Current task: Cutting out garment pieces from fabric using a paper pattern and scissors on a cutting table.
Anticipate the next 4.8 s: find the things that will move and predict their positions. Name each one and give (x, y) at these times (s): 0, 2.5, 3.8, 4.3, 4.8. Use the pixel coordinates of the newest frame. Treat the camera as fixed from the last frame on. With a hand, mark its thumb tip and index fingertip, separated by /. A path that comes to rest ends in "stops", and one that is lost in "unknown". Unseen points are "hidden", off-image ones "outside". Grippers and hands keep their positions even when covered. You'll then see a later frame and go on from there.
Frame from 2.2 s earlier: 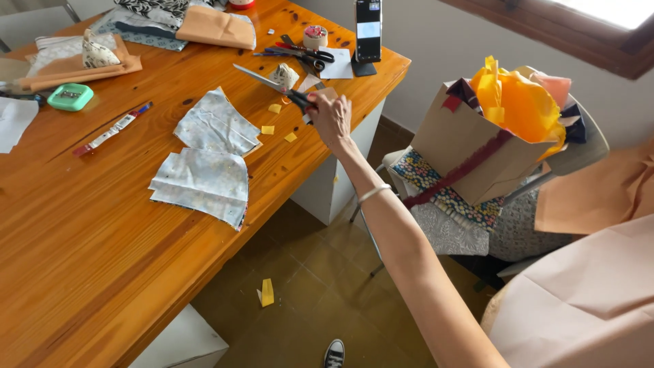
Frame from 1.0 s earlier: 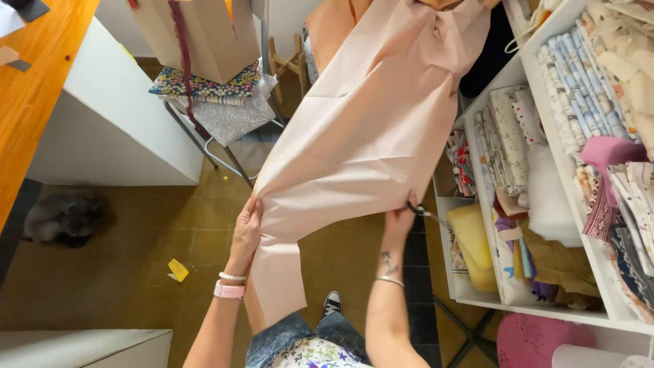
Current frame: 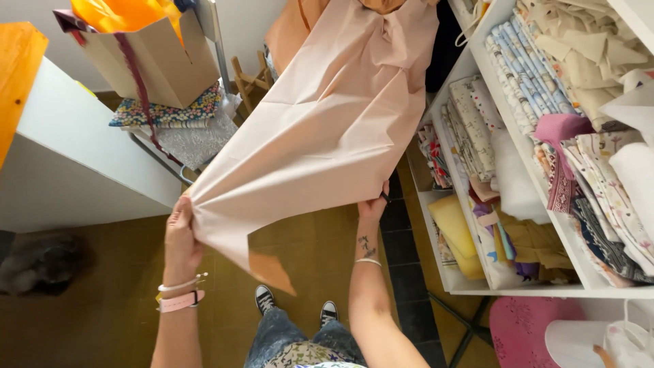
scissors with red and black handles: (384, 194) outside outside outside outside
large peach fabric sheet: (327, 128) outside outside outside outside
left hand: (185, 198)/(197, 194) outside outside unknown
right hand: (388, 173)/(381, 169) outside outside outside outside

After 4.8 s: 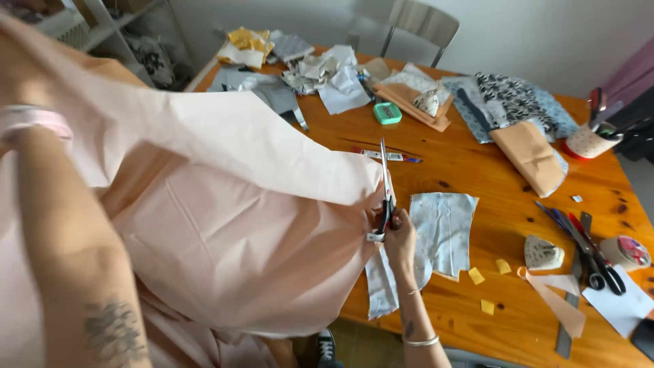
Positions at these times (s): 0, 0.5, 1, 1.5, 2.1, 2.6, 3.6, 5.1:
scissors with red and black handles: (387, 194) (409, 151) (430, 191) (456, 184) (460, 189) stops
large peach fabric sheet: (220, 220) (220, 201) (188, 217) (203, 215) (195, 219) (195, 219) (195, 219) (194, 232)
pale blue floral pattern piece: (381, 284) (381, 284) (381, 284) (381, 284) (381, 284) (402, 264) (329, 198) hidden
right hand: (386, 225)/(389, 216) (391, 173)/(395, 156) (434, 201)/(449, 196) (460, 204)/(476, 200) (464, 231)/(490, 220) (406, 243)/(418, 231) (343, 199)/(348, 170) (342, 200)/(340, 197)

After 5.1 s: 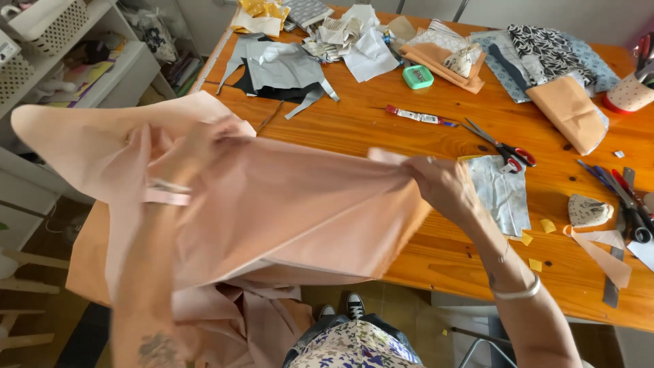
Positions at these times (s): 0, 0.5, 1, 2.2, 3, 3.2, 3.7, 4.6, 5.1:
large peach fabric sheet: (255, 210) (209, 269) (158, 335) (336, 262) (341, 244) (347, 257) (357, 276) stops
pale blue floral pattern piece: hidden hidden (239, 209) (322, 188) stops

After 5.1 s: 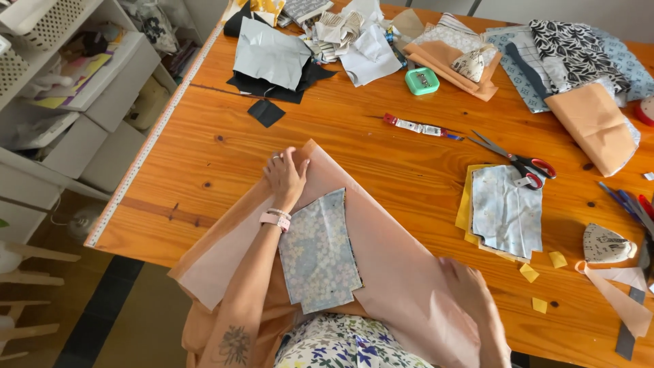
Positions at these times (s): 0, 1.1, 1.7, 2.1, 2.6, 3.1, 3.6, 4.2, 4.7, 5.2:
large peach fabric sheet: (353, 286) (339, 248) (336, 241) (327, 237) (312, 245) (308, 256) (304, 254) (294, 241) (294, 233) (316, 237)
left hand: (306, 159)/(296, 157) (310, 100)/(300, 114) (306, 104)/(304, 108) (303, 106)/(297, 99) (275, 180)/(260, 160) (211, 239)/(196, 237) (201, 220)/(211, 222) (155, 229)/(147, 234) (284, 129)/(274, 114) (297, 105)/(292, 108)
right hand: (444, 261)/(441, 276) (474, 234)/(473, 251) (473, 251)/(477, 253) (342, 176)/(345, 150) (348, 176)/(346, 153) (352, 177)/(348, 154) (349, 176)/(343, 154) (349, 175)/(343, 151) (344, 178)/(342, 154) (370, 199)/(375, 172)

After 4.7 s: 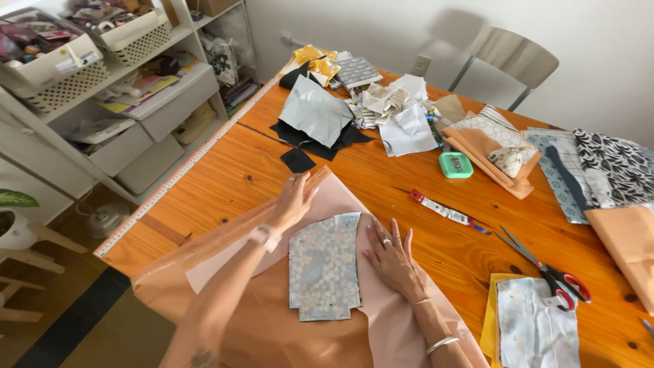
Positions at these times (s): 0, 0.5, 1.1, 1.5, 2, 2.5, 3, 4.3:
large peach fabric sheet: (301, 307) (323, 316) (313, 319) (307, 322) (306, 304) stops
pale blue floral pattern piece: (324, 268) (324, 268) (324, 268) (324, 268) (354, 213) (327, 227) (323, 230) (326, 222)
left hand: (315, 188)/(310, 173) (333, 167)/(327, 168) (354, 217)/(368, 205) (335, 196)/(347, 184) (330, 191)/(343, 182) (330, 186)/(339, 183) (315, 204)/(308, 202) (321, 193)/(317, 188)
right hand: (364, 252)/(367, 227) (387, 282)/(398, 254) (377, 295)/(389, 266) (351, 273)/(372, 255) (369, 235)/(356, 210) (343, 244)/(348, 221) (343, 244)/(353, 222) (351, 237)/(363, 223)

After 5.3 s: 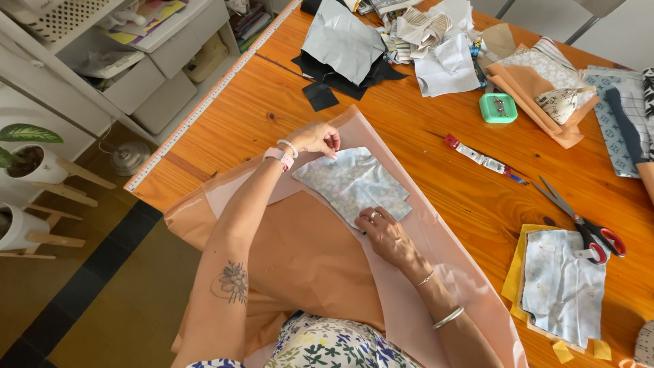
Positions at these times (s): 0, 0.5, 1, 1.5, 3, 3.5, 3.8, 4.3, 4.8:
large peach fabric sheet: (332, 250) (332, 250) (340, 252) (345, 243) (339, 238) (341, 241) (345, 234) stops
pale blue floral pattern piece: (355, 187) (352, 195) (395, 170) stops
left hand: (335, 160)/(337, 150) (345, 153)/(347, 136) (363, 146)/(370, 126) (385, 134)/(391, 114) (341, 134)/(341, 113) (395, 171)/(406, 144) stops
right hand: (370, 223)/(360, 226) (378, 213)/(381, 189) (393, 205)/(402, 179) (414, 192)/(423, 166) (414, 185)/(424, 161) (414, 186)/(425, 161) (413, 186)/(425, 161) (431, 204)/(446, 177) (619, 256)/(642, 243)

